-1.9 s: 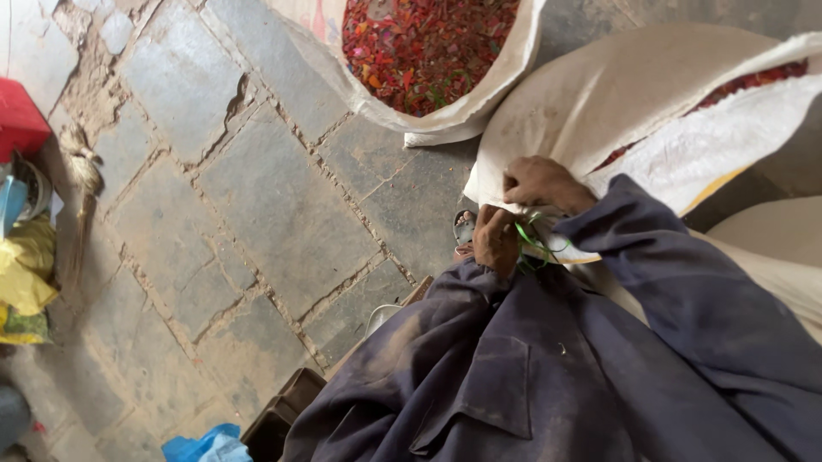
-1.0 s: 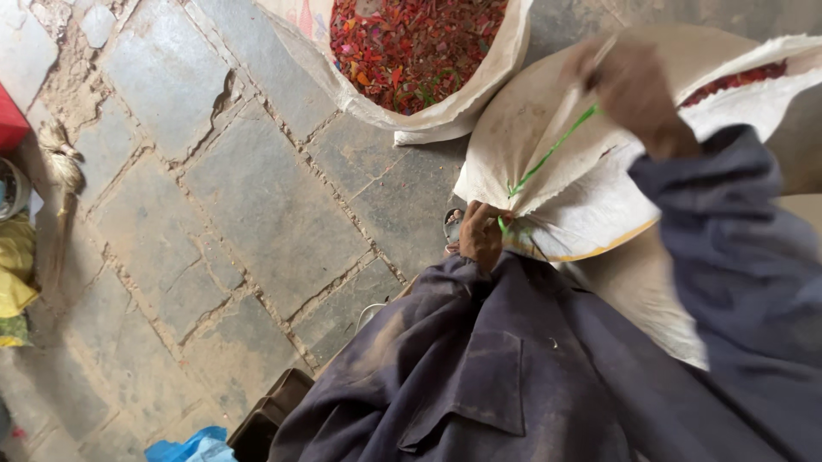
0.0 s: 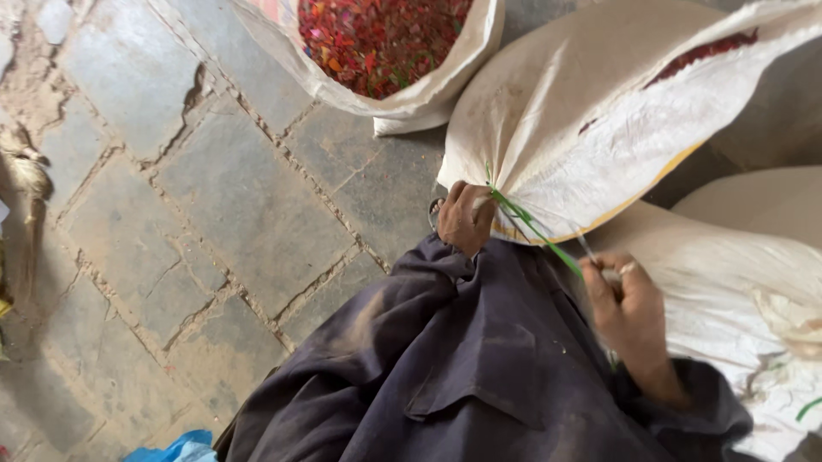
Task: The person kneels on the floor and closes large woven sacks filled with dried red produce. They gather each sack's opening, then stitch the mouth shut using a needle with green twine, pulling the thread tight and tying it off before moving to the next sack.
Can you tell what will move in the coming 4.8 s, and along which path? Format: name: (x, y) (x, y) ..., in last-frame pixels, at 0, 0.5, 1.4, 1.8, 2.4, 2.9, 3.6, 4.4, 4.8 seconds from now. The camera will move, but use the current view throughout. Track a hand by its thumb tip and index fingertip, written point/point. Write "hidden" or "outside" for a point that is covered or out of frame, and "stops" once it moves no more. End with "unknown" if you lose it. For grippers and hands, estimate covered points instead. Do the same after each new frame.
white woven sack with yellow stripe: (591, 115) (590, 131) (599, 123) (597, 115) (596, 115) (592, 113) (591, 107) (584, 127) (615, 120)
large metal sack needle: (588, 250) (620, 263) (668, 282) (570, 206) (539, 208) (536, 181) (532, 140) outside (693, 25)
green twine: (533, 228) (542, 310) (583, 288) (553, 251) (539, 230) (538, 215) (546, 204) (603, 121) (617, 106)
left hand: (492, 203)/(489, 193) (510, 220)/(505, 191) (518, 205)/(517, 179) (530, 187)/(523, 171) (524, 192)/(533, 175) (530, 189)/(535, 171) (524, 194)/(532, 178) (520, 203)/(532, 170) (578, 189)/(560, 151)
right hand: (591, 272)/(589, 270) (605, 416)/(601, 399) (665, 314)/(649, 302) (578, 237)/(569, 230) (545, 213)/(543, 205) (548, 186)/(555, 191) (530, 133)/(542, 135) (682, 7)/(671, 23) unknown

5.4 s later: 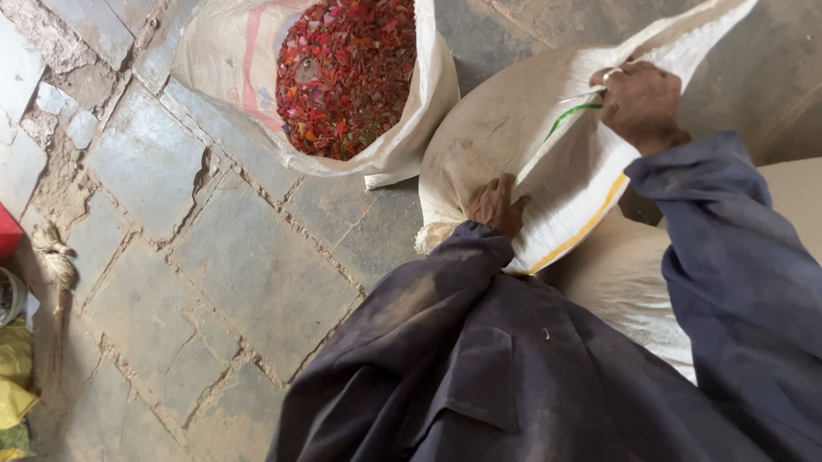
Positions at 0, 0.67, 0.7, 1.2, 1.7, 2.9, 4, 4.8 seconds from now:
white woven sack with yellow stripe: (539, 151) (545, 144) (541, 147) (534, 145) (531, 146) (515, 146) (538, 153) (549, 148)
large metal sack needle: (581, 95) (553, 228) (548, 227) (517, 214) (517, 207) hidden outside (596, 191)
green twine: (565, 115) (564, 193) (564, 192) (552, 182) (555, 176) (505, 175) (650, 192) (568, 268)
left hand: (528, 198)/(513, 178) (515, 193)/(508, 187) (514, 193)/(508, 186) (505, 201)/(507, 186) (505, 202)/(512, 184) (500, 200)/(513, 184) (542, 175)/(535, 157) (556, 200)/(555, 179)
right hand: (608, 84)/(598, 81) (559, 248)/(558, 242) (557, 246)/(556, 240) (529, 233)/(528, 231) (524, 212)/(516, 208) (500, 102)/(502, 98) (806, 98)/(789, 114) (594, 215)/(585, 212)

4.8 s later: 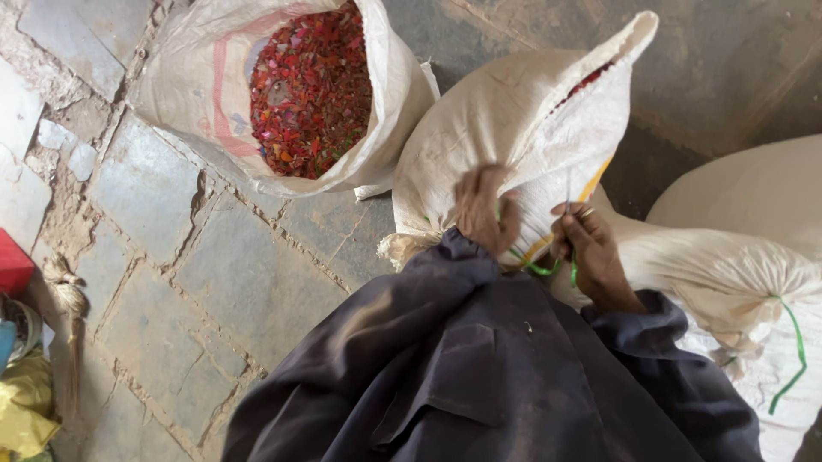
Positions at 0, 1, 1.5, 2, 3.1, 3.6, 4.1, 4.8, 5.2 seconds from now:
large metal sack needle: (568, 190) (588, 217) (547, 211) (527, 203) hidden (496, 120) hidden hidden (542, 189)
green twine: (546, 269) (529, 251) (520, 251) (509, 226) (518, 231) (511, 192) (560, 103) (547, 229) (518, 201)
left hand: (523, 204)/(521, 183) (517, 157)/(503, 142) (544, 150)/(523, 124) (504, 182)/(495, 178) (493, 188)/(503, 170) (496, 189)/(505, 167) (511, 188)/(500, 167) (518, 174)/(524, 161) (520, 159)/(514, 147)
right hand: (567, 215)/(558, 212) (597, 241)/(593, 239) (554, 235)/(547, 233) (539, 221)/(532, 218) (507, 165)/(507, 158) (485, 100)/(489, 93) (588, 11)/(585, 10) (608, 224)/(593, 223) (549, 208)/(544, 208)

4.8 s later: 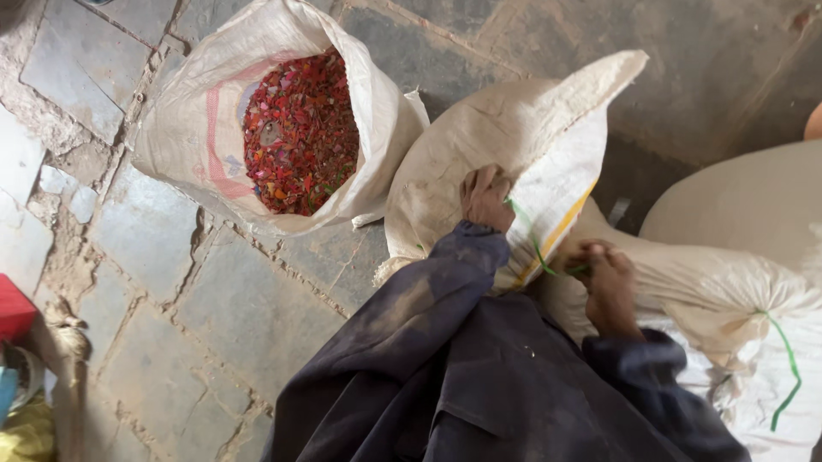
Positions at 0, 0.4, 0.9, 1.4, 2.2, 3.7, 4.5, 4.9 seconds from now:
white woven sack with yellow stripe: (501, 177) (492, 177) (488, 171) (483, 177) (484, 175) (490, 169) (478, 180) (489, 170)
large metal sack needle: hidden (530, 210) (493, 165) (497, 166) hidden hidden (531, 82) (574, 102)
green twine: (537, 250) (507, 223) (503, 205) (503, 203) (507, 144) (518, 197) (525, 136) (588, 89)
left hand: (504, 198)/(509, 185) (505, 183)/(498, 171) (500, 198)/(505, 181) (497, 197)/(497, 177) (493, 193)/(497, 170) (521, 180)/(529, 161) (516, 193)/(526, 167) (517, 192)/(518, 157)
right hand: (595, 243)/(581, 242) (537, 228)/(533, 228) (509, 189)/(508, 191) (508, 157)/(515, 155) (542, 84)/(526, 95) (532, 164)/(527, 163) (531, 87)/(537, 87) (601, 32)/(584, 45)

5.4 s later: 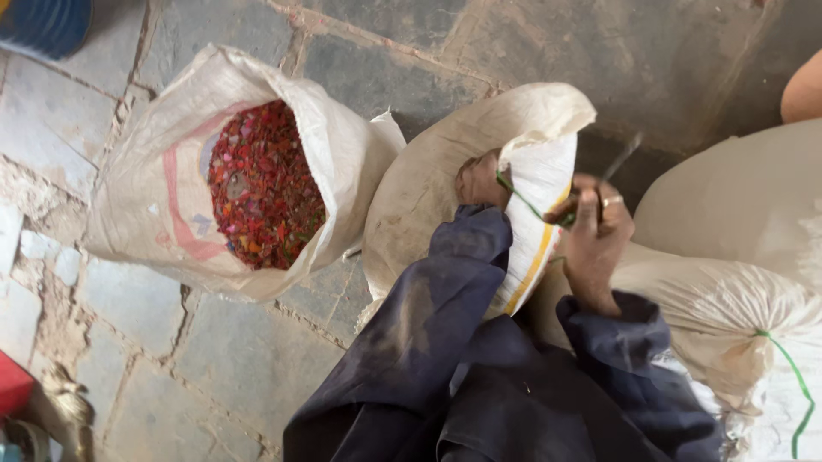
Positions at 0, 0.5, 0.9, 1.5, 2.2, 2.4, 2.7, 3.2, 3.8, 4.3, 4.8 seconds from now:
white woven sack with yellow stripe: (469, 195) (468, 198) (460, 199) (460, 203) (455, 203) (460, 194) (463, 194) (472, 198) (468, 231) (475, 241) (478, 238)
large metal sack needle: (622, 158) (529, 185) hidden hidden hidden hidden hidden hidden hidden hidden hidden
green twine: (524, 201) (522, 201) (516, 207) (519, 197) (510, 156) (571, 80) (568, 92) (569, 78) (579, 198) (529, 225) (527, 217)
left hand: (508, 156)/(505, 148) (504, 184)/(516, 150) (509, 184)/(514, 152) (506, 187)/(509, 158) (501, 190)/(507, 151) (516, 191)/(505, 153) (545, 174)/(537, 130) (544, 108)/(556, 96) (491, 94)/(508, 104) (528, 123)/(523, 133) (432, 142)/(428, 140)
right hand: (588, 192)/(572, 185) (542, 200)/(535, 197) (519, 188)/(523, 176) (516, 139)/(515, 130) (498, 122)/(499, 124) outside/(589, 1) (600, 2)/(582, 12) (591, 15)/(580, 13) (632, 164)/(621, 172) (527, 257)/(532, 261) (448, 157)/(455, 152)

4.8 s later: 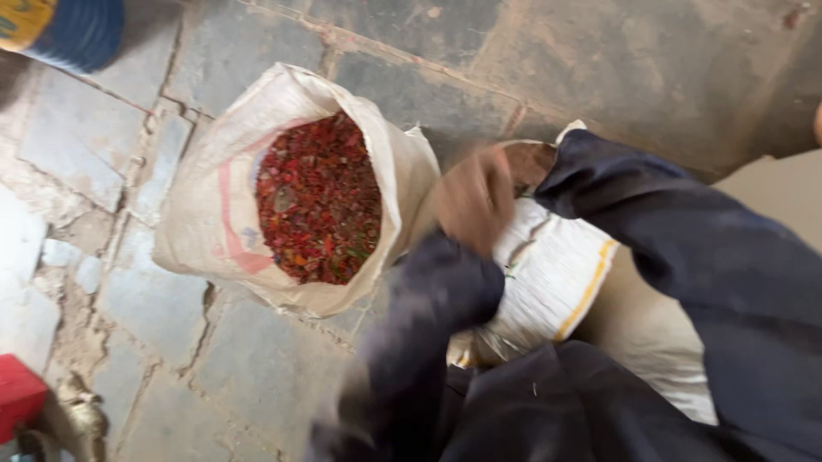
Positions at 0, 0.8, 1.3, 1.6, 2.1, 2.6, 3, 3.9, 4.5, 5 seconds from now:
white woven sack with yellow stripe: (527, 257) (512, 246) (524, 257) (520, 254) (520, 252) (520, 251) (521, 247) (511, 239) stops
large metal sack needle: hidden (610, 215) (642, 237) (695, 239) (561, 247) hidden hidden hidden hidden (551, 142)
green twine: (578, 236) (574, 224) (589, 249) (597, 235) (562, 226) (560, 221) (558, 231) (556, 218) (566, 219) (551, 185)
left hand: (499, 164)/(493, 161) (561, 147)/(556, 163) (548, 171)/(521, 159) (569, 203)/(571, 197) (563, 191)/(562, 189) (559, 202)/(562, 201) (559, 210)/(569, 204) (558, 210)/(559, 199) stops
right hand: (498, 176)/(504, 171) (583, 243)/(574, 250) (624, 264)/(622, 246) (661, 261)/(661, 245) (567, 255)/(556, 255) (562, 231)/(552, 238) (564, 243)/(560, 237) (560, 220)/(564, 218) (548, 157)/(554, 151) (542, 160)/(545, 158)

